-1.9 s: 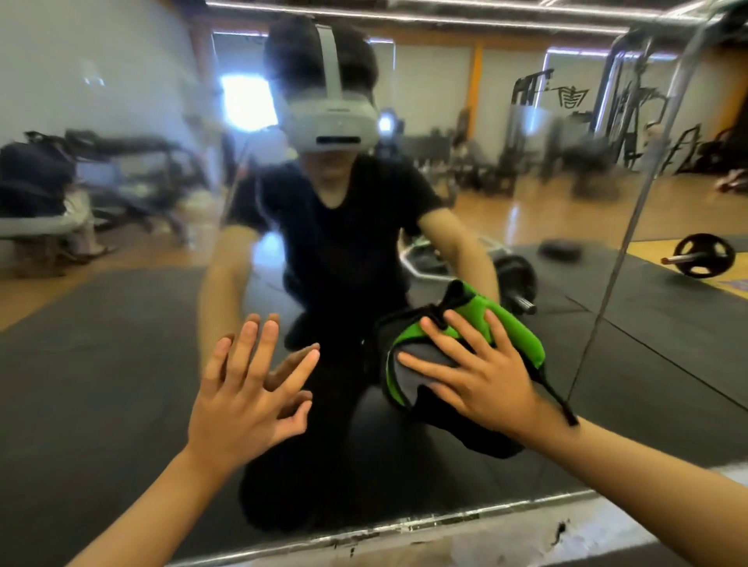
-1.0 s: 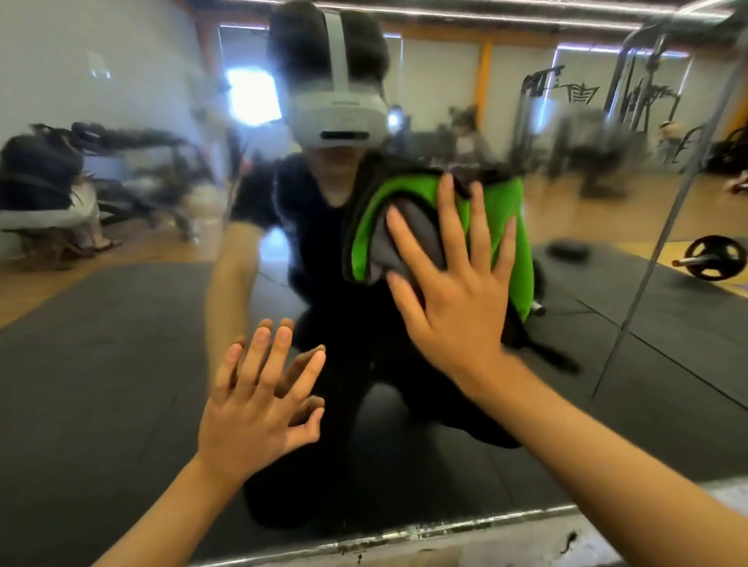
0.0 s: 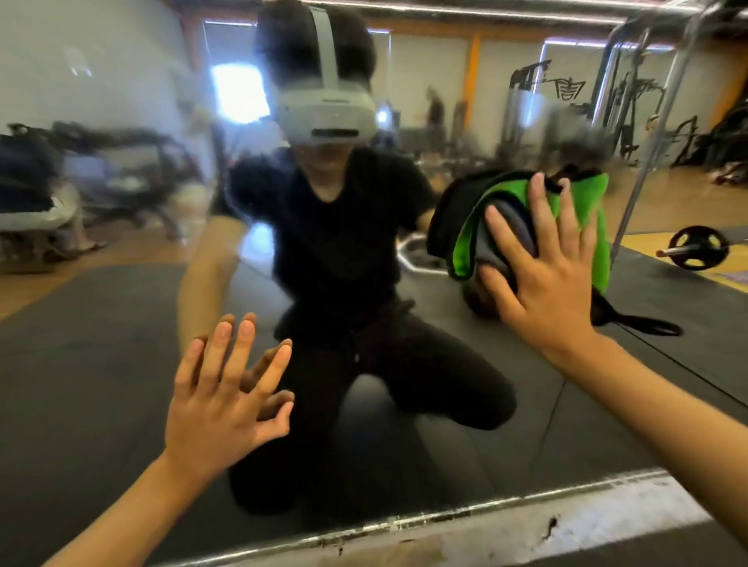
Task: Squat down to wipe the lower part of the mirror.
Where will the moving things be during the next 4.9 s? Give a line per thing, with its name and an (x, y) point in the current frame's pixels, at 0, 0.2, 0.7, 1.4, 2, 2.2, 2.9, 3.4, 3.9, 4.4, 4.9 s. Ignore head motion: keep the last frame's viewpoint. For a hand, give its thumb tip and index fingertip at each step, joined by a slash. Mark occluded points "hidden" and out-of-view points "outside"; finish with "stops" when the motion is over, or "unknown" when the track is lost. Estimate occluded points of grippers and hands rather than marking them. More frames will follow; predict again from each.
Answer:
green and gray cleaning cloth: (528, 237) (520, 341) (545, 303) (522, 402) (460, 370) (423, 264) (382, 372) (387, 383) (390, 425) (361, 343) (384, 484)
right hand: (481, 259)/(489, 204) (477, 353)/(481, 311) (497, 314)/(510, 266) (485, 400)/(501, 367) (421, 381)/(419, 342) (376, 285)/(378, 234) (354, 385)/(343, 350) (355, 399)/(346, 365) (355, 444)/(347, 414) (324, 371)/(318, 327) (374, 505)/(330, 488)

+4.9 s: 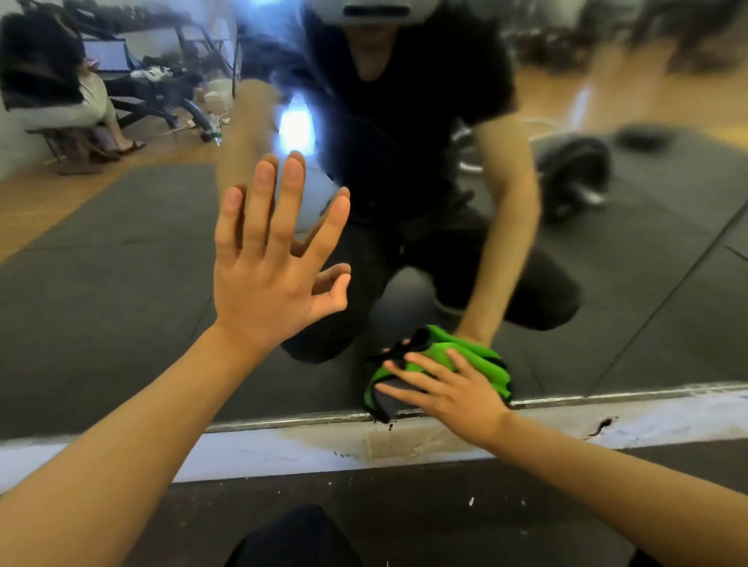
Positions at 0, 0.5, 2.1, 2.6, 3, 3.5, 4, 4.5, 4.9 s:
green and gray cleaning cloth: (439, 372) (479, 358) (635, 258) (593, 337) (570, 381) (575, 252) (563, 265) (583, 234) (582, 231)
left hand: (338, 252)/(325, 183) (336, 254)/(323, 183) (436, 324)/(471, 268) unknown
right hand: (427, 390)/(385, 371) (448, 380)/(423, 358) (590, 266)/(622, 230) unknown

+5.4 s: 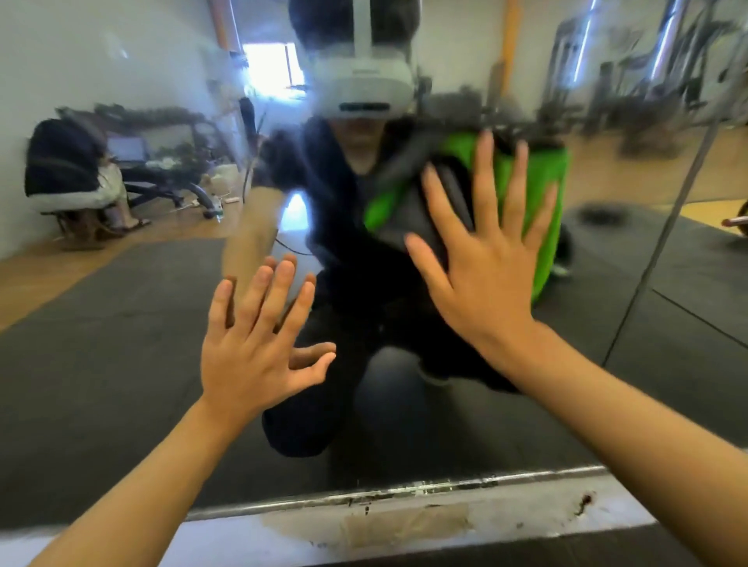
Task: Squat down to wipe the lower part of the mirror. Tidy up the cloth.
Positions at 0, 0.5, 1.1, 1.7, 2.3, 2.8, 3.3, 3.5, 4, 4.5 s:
green and gray cleaning cloth: (470, 205) (456, 185) (536, 175) (598, 228) (532, 374) (358, 449) outside hidden hidden hidden
left hand: (327, 335)/(300, 271) (327, 336)/(285, 270) (324, 332)/(278, 267) (325, 335)/(315, 284) (325, 336)/(315, 283) (293, 466)/(269, 426) outside unknown
right hand: (413, 230)/(428, 169) (406, 221)/(414, 158) (486, 200)/(505, 131) (559, 254)/(579, 202) (513, 399)/(526, 358) (352, 459)/(356, 419) outside unknown

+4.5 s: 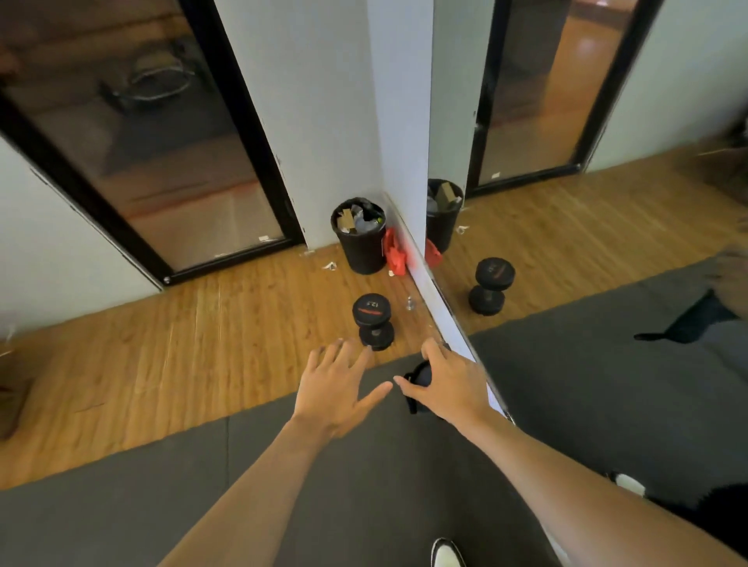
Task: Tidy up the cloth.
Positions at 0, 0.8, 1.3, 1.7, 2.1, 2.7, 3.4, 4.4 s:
green and gray cleaning cloth: (418, 383) (367, 254) (366, 266) (364, 266) (364, 261) (361, 263) (377, 262) (365, 262)
left hand: (386, 373)/(360, 366) (342, 243)/(338, 247) (362, 273)/(365, 262) (358, 261)/(353, 266) (350, 265)/(348, 253) (339, 253)/(337, 246) (373, 273)/(363, 260) (346, 259)/(342, 241)
right hand: (396, 375)/(429, 362) (355, 250)/(374, 251) (369, 257)/(369, 257) (367, 260)/(365, 258) (376, 244)/(376, 247) (378, 253)/(379, 235) (380, 248)/(379, 232) (387, 255)/(388, 239)

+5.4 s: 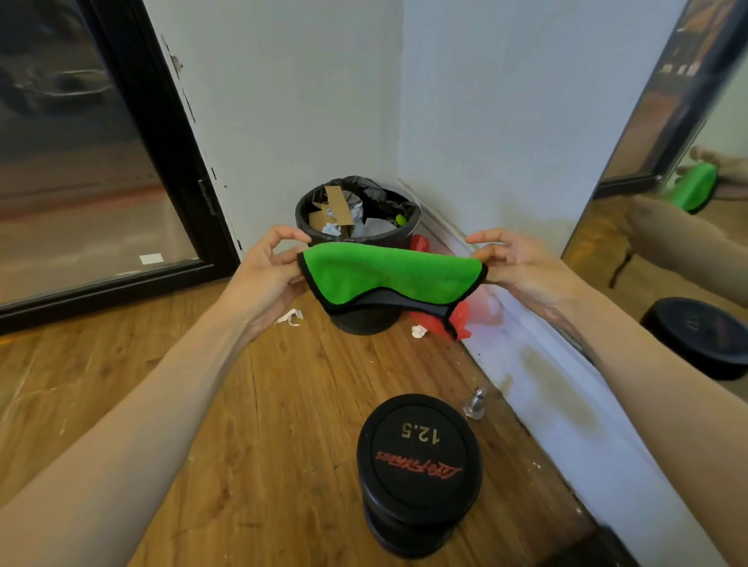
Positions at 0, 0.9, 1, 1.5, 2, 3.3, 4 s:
green and gray cleaning cloth: (392, 278) (367, 303) (351, 306) (368, 318) (378, 305) (400, 325) (418, 441)
left hand: (319, 265)/(311, 241) (305, 264)/(328, 272) (326, 261)/(334, 270) (344, 294)/(357, 269) (327, 276)/(331, 250) (371, 303)/(379, 296) (424, 461)/(402, 414)
right hand: (473, 276)/(467, 246) (444, 263)/(434, 267) (409, 294)/(416, 284) (376, 333)/(367, 291) (437, 328)/(439, 327) (417, 313)/(416, 270) (428, 458)/(420, 414)

